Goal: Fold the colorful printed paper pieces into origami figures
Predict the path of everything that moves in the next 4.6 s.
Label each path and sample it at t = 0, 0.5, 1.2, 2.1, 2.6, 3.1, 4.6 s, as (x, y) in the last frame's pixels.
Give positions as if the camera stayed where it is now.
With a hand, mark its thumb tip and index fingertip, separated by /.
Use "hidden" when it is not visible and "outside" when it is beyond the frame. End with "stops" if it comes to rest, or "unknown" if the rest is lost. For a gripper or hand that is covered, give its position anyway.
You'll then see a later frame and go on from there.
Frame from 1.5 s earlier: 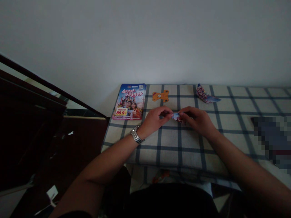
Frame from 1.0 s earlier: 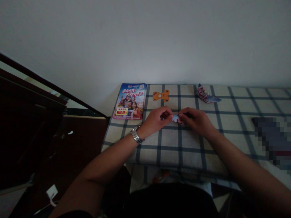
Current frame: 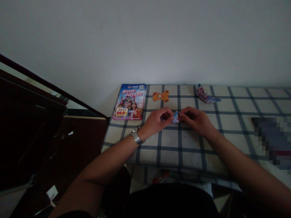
left hand: (175, 119)/(173, 118) (174, 117)/(176, 116) (173, 115)/(173, 114) (173, 113)/(172, 111) (173, 113)/(173, 112) (172, 113)/(173, 111) (174, 115)/(174, 113)
right hand: (179, 116)/(179, 117) (177, 119)/(178, 119) (179, 115)/(180, 115) (182, 113)/(180, 113) (182, 112)/(180, 114) (183, 112)/(180, 110) (180, 114)/(182, 117)

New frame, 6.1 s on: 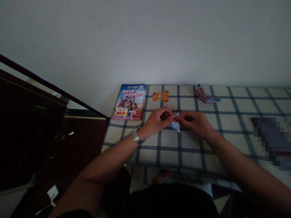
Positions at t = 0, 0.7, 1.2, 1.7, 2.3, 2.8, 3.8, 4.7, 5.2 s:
left hand: (175, 118)/(172, 118) (174, 115)/(173, 116) (173, 114)/(172, 118) (172, 113)/(170, 119) (174, 116)/(172, 117) (176, 119)/(174, 119) (173, 118)/(172, 118) stops

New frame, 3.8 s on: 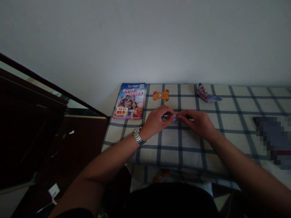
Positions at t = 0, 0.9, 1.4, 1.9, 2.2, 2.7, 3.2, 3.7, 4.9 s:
left hand: (173, 117)/(173, 117) (174, 118)/(174, 117) (174, 117)/(174, 118) (173, 115)/(173, 116) (174, 116)/(173, 117) (170, 113)/(175, 109) (174, 121)/(177, 113) (176, 123)/(178, 113) (171, 118)/(178, 112)
right hand: (179, 118)/(176, 118) (179, 119)/(176, 118) (178, 118)/(176, 118) (180, 117)/(176, 115) (181, 117)/(177, 117) (183, 111)/(181, 110) (182, 112)/(178, 110) (182, 113)/(176, 111) (178, 114)/(177, 114)

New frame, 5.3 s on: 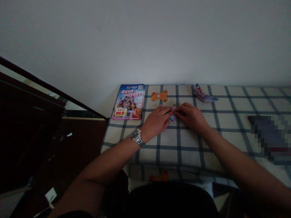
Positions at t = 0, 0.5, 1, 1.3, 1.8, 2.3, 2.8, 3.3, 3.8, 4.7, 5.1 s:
small folded colorful printed paper: (173, 115) (173, 115) (173, 114) (173, 114) (175, 118) (176, 120) (176, 120) (176, 120) (174, 119) (172, 115) (173, 115)
left hand: (169, 119)/(176, 112) (169, 119)/(177, 112) (169, 120)/(176, 112) (169, 120)/(176, 112) (171, 122)/(179, 115) (171, 123)/(180, 117) (171, 123)/(180, 117) (172, 123)/(180, 117) (176, 127)/(179, 117) (171, 120)/(173, 115) (170, 119)/(173, 115)
right hand: (176, 114)/(176, 113) (175, 116)/(175, 113) (174, 122)/(173, 114) (175, 120)/(174, 114) (180, 113)/(180, 114) (180, 111)/(180, 113) (180, 108)/(181, 110) (181, 108)/(181, 109) (180, 111)/(178, 110) (177, 116)/(176, 114) (176, 117)/(175, 113)

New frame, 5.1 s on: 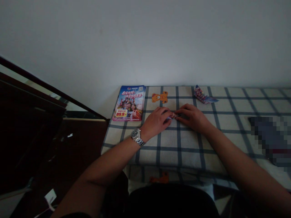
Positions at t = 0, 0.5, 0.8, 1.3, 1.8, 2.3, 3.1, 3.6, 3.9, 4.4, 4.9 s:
left hand: (170, 120)/(173, 116) (170, 120)/(173, 114) (171, 119)/(173, 113) (174, 118)/(175, 111) (175, 119)/(175, 110) (176, 120)/(176, 110) (176, 120)/(175, 110) (172, 117)/(173, 108) (169, 116)/(173, 108) (168, 113)/(175, 108) (173, 115)/(174, 111)
right hand: (176, 118)/(175, 114) (177, 117)/(175, 114) (178, 115)/(176, 111) (177, 116)/(177, 110) (176, 116)/(175, 111) (176, 117)/(174, 113) (176, 118)/(174, 112) (177, 117)/(173, 111) (179, 115)/(174, 109) (180, 113)/(176, 109) (177, 116)/(175, 111)

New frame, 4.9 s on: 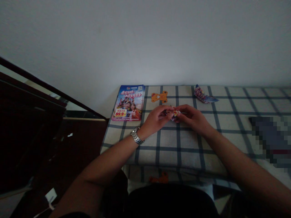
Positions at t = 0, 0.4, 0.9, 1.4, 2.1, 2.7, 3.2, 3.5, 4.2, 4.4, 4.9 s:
small folded colorful printed paper: (175, 114) (174, 114) (174, 115) (174, 113) (174, 114) (173, 117) (173, 118) (174, 118) (176, 117) (176, 117) (173, 121)
left hand: (173, 115)/(174, 111) (174, 119)/(174, 113) (174, 120)/(174, 113) (174, 119)/(172, 110) (172, 116)/(172, 111) (173, 118)/(171, 114) (173, 117)/(172, 115) (173, 117)/(172, 116) (172, 119)/(174, 116) (173, 122)/(176, 119) (172, 118)/(172, 116)
right hand: (177, 116)/(175, 111) (176, 117)/(177, 112) (177, 115)/(177, 112) (179, 112)/(179, 110) (177, 115)/(175, 114) (176, 116)/(173, 116) (177, 118)/(174, 119) (177, 118)/(176, 120) (180, 115)/(174, 114) (179, 115)/(175, 114) (176, 121)/(176, 111)

